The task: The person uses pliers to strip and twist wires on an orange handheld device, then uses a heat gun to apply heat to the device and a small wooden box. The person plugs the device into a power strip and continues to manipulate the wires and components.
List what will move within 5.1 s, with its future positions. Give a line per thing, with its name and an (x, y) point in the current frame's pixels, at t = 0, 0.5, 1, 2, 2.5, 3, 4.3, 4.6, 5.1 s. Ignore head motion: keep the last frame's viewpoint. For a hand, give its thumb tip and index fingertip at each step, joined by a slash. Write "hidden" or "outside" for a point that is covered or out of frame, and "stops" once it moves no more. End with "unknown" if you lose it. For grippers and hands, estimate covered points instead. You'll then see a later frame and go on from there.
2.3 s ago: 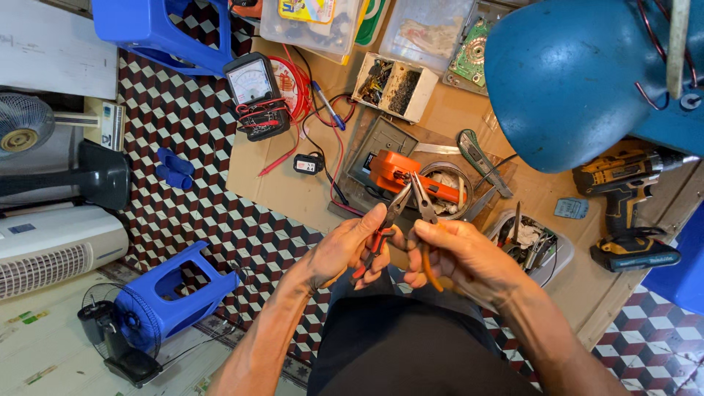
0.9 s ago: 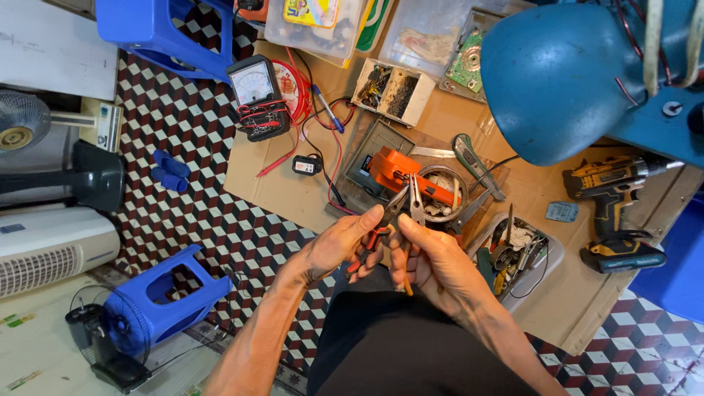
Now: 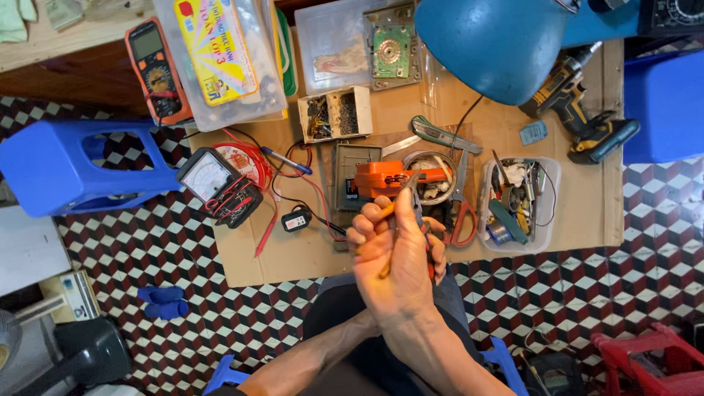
red-handled needle-nose pliers: (424, 227) (422, 219) (427, 219) (417, 233) (514, 212) (512, 219) stops
orange-handled needle-nose pliers: (394, 204) (535, 217) (528, 219) stops
orange soldering gun: (388, 178) (388, 178) (388, 178) (394, 177) (394, 188) (425, 240) (531, 202) (535, 197) (543, 213)
left hand: (400, 227)/(430, 239) (417, 212)/(445, 221) (431, 218)/(446, 221) (388, 198)/(378, 155) (402, 212)/(374, 167) (443, 233)/(403, 210) (457, 138)/(456, 114) (453, 134)/(458, 124) (432, 138)/(449, 142)
right hand: (410, 187)/(383, 196) (530, 216)/(521, 223) (455, 232)/(440, 228) (435, 254)/(421, 259) (515, 225)/(539, 207) (427, 218)/(439, 178) (480, 213)/(474, 183) (500, 214)/(476, 200) (488, 232)/(481, 206)

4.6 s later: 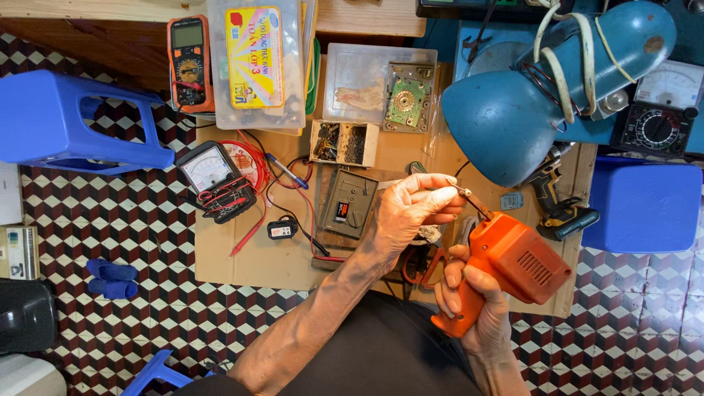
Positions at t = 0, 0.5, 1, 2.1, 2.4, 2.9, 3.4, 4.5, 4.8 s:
orange soldering gun: (504, 262) (508, 277) (479, 307) (492, 303) (416, 276) (375, 259) (380, 256) (385, 251) (383, 250)
left hand: (447, 192)/(453, 183) (430, 191)/(443, 197) (421, 196)/(447, 202) (432, 203)/(458, 207) (403, 219)/(432, 230) (388, 209)/(389, 229) (420, 222)/(404, 236) (430, 216)/(408, 228) (420, 224)/(415, 229)
right hand: (473, 270)/(455, 252) (458, 282)/(457, 258) (445, 285)/(458, 268) (442, 293)/(448, 263) (384, 283)/(395, 262) (485, 249)/(486, 246) (503, 223)/(504, 223) (447, 209)/(442, 193) (453, 221)/(448, 204)

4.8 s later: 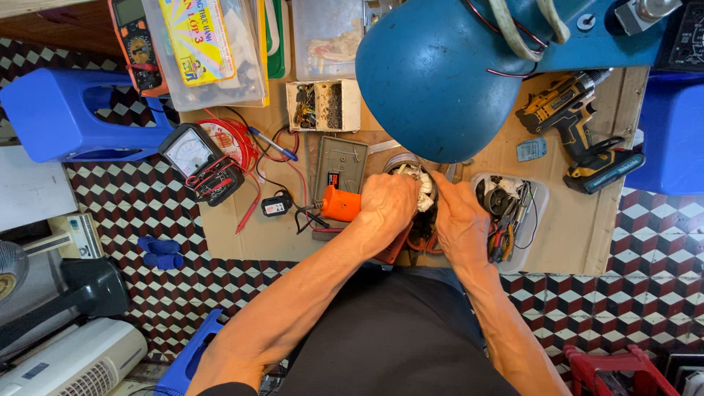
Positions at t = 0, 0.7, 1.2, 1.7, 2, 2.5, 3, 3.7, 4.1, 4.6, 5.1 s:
orange soldering gun: (372, 223) (377, 228) (375, 227) (379, 231) (371, 237) (375, 286) (374, 296) (373, 289) (371, 292) (357, 285) (391, 239)
thin metal file: hidden hidden hidden hidden (447, 187) (421, 195) (389, 192) (390, 204) (422, 189) (407, 218) (445, 202)
left hand: (413, 191)/(409, 196) (421, 185)/(411, 194) (419, 182)/(400, 199) (416, 194)/(413, 197) (403, 188)/(385, 209) (385, 219)/(397, 255) (388, 225)/(397, 264) (383, 214)/(394, 243) (376, 218)/(395, 239) (350, 190)/(355, 224) (394, 186)/(390, 185)
right hand: (444, 188)/(436, 168) (446, 184)/(441, 163) (440, 188)/(434, 169) (434, 174)/(430, 161) (465, 184)/(462, 166) (438, 230)/(437, 207) (409, 231)/(406, 206) (417, 239)/(412, 213) (439, 224)/(434, 208) (421, 230)/(415, 222) (448, 228)/(449, 219)

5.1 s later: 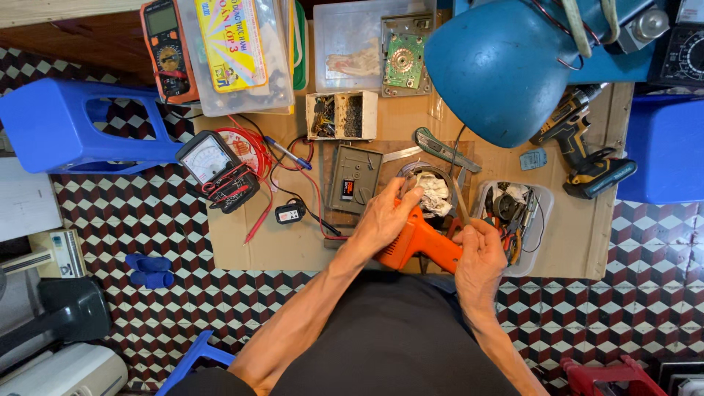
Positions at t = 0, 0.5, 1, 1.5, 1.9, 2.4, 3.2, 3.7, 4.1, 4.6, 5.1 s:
orange soldering gun: (412, 240) (415, 239) (418, 237) (419, 238) (419, 238) (406, 232) (399, 229) (397, 237) (400, 233) (396, 230) (399, 235)
thin metal file: (462, 205) (462, 166) hidden hidden hidden hidden (432, 165) hidden hidden hidden hidden
left hand: (416, 188)/(409, 189) (425, 188)/(417, 193) (429, 187)/(419, 191) (428, 186)/(417, 189) (429, 182)/(419, 189) (428, 179)/(415, 194) (415, 176)/(420, 205) (417, 185)/(418, 211) (415, 179)/(419, 207) (415, 176)/(420, 206) (419, 178)/(426, 210)
right hand: (466, 229)/(466, 221) (473, 189)/(472, 172) (459, 198)/(457, 178) (452, 177)/(448, 165) (450, 177)/(445, 174) (455, 174)/(450, 168) (448, 189)/(444, 170) (452, 190)/(451, 175) (447, 189)/(445, 172) (441, 169)/(436, 154) (458, 180)/(455, 170)

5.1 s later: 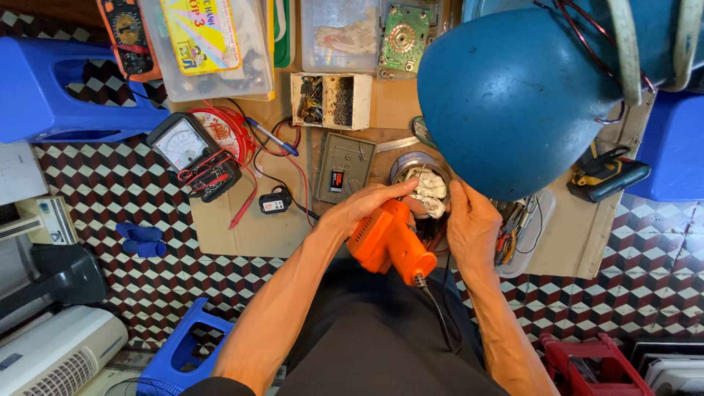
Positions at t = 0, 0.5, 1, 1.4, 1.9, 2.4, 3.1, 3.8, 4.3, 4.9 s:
orange soldering gun: (387, 239) (384, 219) (383, 216) (379, 221) (393, 236) (400, 261) (458, 320) (457, 325) (460, 332) (473, 309)
small wooden two-compartment box: (331, 101) (331, 101) (331, 101) (331, 101) (331, 101) (331, 101) (339, 95) (338, 94) (338, 99) (349, 108)
left hand: (412, 181)/(418, 212) (402, 179)/(418, 189) (392, 175)/(413, 191) (400, 186)/(415, 198) (412, 177)/(426, 208) (395, 199)/(409, 222) (293, 90)/(282, 87) (304, 85)/(288, 63) (307, 89)/(304, 62) (314, 108)/(308, 74)
right hand: (454, 185)/(452, 172) (456, 193)/(450, 202) (453, 197)/(451, 205) (444, 189)/(446, 203) (491, 216)/(497, 200) (436, 300)/(449, 257) (399, 287)/(412, 258) (416, 298)/(437, 273) (422, 304)/(441, 282) (449, 301)/(433, 278)

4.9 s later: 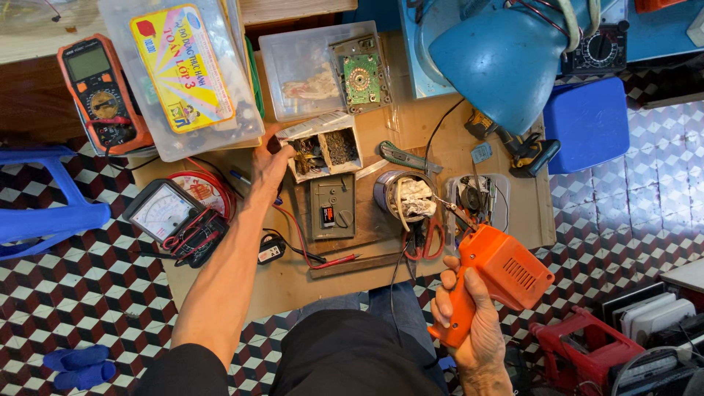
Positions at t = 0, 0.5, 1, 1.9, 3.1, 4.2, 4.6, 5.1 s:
orange soldering gun: (495, 272) (518, 252) (531, 220) (490, 188) (473, 177) (475, 182) (485, 189) (502, 203)
small wooden two-compartment box: (320, 147) (324, 147) (377, 163) (407, 171) (394, 173) (391, 174) (386, 171) (378, 173)
left hand: (293, 151)/(280, 124) (296, 165)/(272, 140) (355, 202)/(335, 189) (388, 213)/(371, 198) (378, 214)/(359, 199) (377, 216)/(356, 201) (371, 214)/(352, 202) (363, 215)/(346, 204)
right hand: (474, 272)/(451, 260) (493, 253)/(469, 242) (494, 228)/(475, 217) (448, 206)/(446, 203) (437, 201)/(439, 195) (433, 206)/(435, 200) (443, 210)/(445, 203) (458, 222)/(461, 199)

